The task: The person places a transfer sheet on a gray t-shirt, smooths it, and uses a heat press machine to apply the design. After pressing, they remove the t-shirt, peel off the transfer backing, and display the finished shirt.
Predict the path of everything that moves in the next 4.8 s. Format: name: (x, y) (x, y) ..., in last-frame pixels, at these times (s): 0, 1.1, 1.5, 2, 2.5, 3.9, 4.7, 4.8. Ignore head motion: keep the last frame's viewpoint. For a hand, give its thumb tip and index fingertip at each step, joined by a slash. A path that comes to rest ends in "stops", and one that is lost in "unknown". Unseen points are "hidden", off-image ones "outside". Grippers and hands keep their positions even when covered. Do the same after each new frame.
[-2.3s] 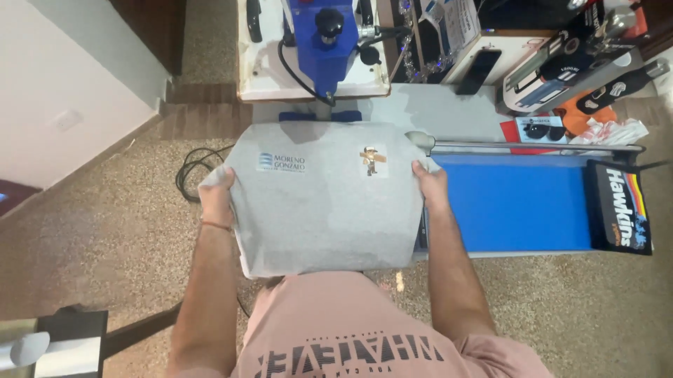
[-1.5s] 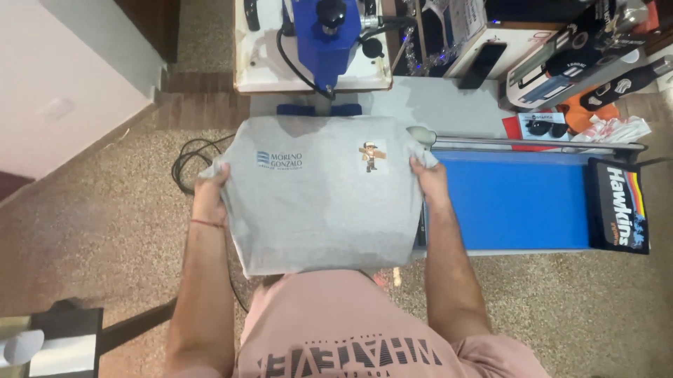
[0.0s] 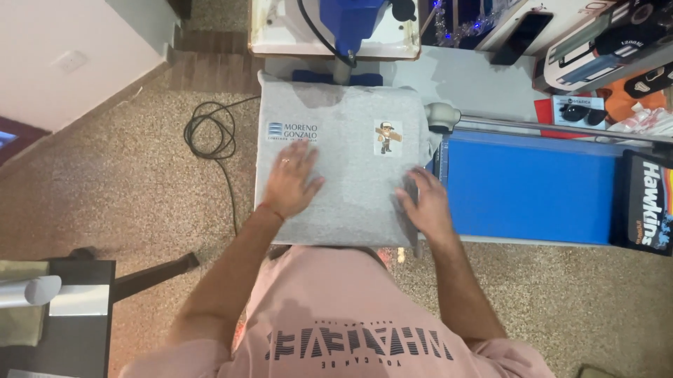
squarish clear transfer film: (388, 138) (388, 138) (387, 138) (385, 138) (371, 190) (348, 216) (337, 211) (329, 205)
oblong clear transfer film: (292, 132) (292, 132) (292, 132) (292, 132) (292, 132) (290, 129) (305, 210) (321, 212)
left hand: (323, 179)/(319, 151) (378, 125)/(385, 111) (378, 123)/(387, 115) (376, 121)/(388, 115) (382, 135)/(387, 116) (308, 127)/(308, 130) (286, 202)/(292, 202) (310, 205)/(314, 204)
right hand: (398, 193)/(408, 175) (402, 127)/(401, 116) (398, 120)/(400, 117) (391, 122)/(395, 119) (381, 209)/(384, 208) (359, 211)/(354, 203) (338, 225)/(336, 222) (332, 220)/(331, 219)

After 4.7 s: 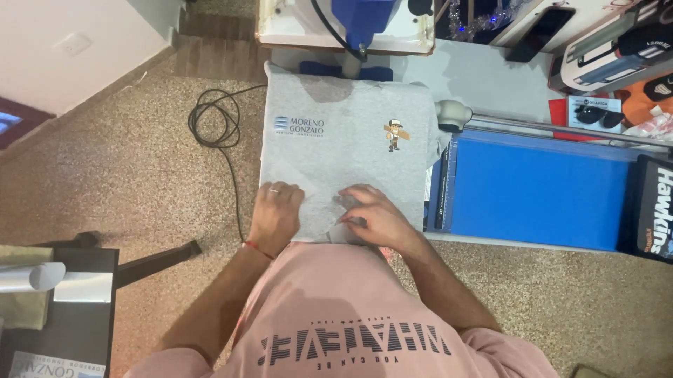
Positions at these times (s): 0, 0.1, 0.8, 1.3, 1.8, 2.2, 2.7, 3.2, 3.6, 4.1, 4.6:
gray t-shirt: (347, 160) (347, 160) (347, 160) (347, 160) (347, 160) (343, 160) (343, 156) (344, 182) (345, 202) (336, 267) (324, 336)
squarish clear transfer film: (345, 210) (338, 203) (381, 187) (466, 164) (461, 162) (463, 165) (465, 169) stops
oblong clear transfer film: (313, 208) (329, 211) (376, 189) (459, 165) (457, 161) (459, 165) (461, 170) stops
left hand: (293, 198)/(300, 198) (318, 203)/(322, 202) (317, 148)/(293, 118) (346, 190)/(342, 168) (324, 166)/(311, 141) (264, 57)/(261, 60) (254, 52)/(257, 54) (240, 183)/(250, 175) (244, 233)/(259, 219) (257, 300)/(259, 296) (216, 301)/(222, 290)
right hand: (345, 224)/(344, 221) (340, 219)/(339, 217) (394, 194)/(397, 188) (467, 175)/(471, 175) (450, 156)/(464, 151) (425, 72)/(417, 75) (443, 64)/(439, 64) (439, 186)/(433, 178) (436, 257)/(424, 237) (400, 314)/(394, 308) outside/(412, 372)

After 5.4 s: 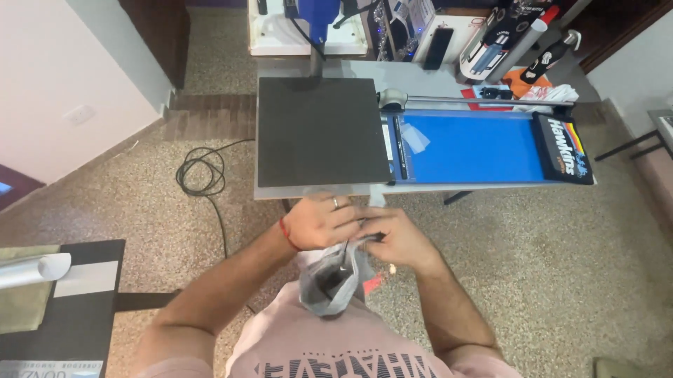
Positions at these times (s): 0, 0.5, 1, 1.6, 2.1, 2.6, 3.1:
gray t-shirt: (332, 275) (351, 262) (350, 210) (335, 161) (347, 151) (312, 69) (317, 109)
left hand: (364, 227)/(353, 223) (353, 242)/(348, 220) (257, 180)/(243, 169) (174, 123)/(182, 117) (159, 133)/(152, 127) outside (219, 61)/(225, 57)
right hand: (350, 241)/(349, 237) (346, 228)/(344, 224) (459, 164)/(463, 161) (484, 117)/(496, 118) (518, 111)/(524, 109) (439, 8)/(445, 10) (391, 53)/(393, 52)

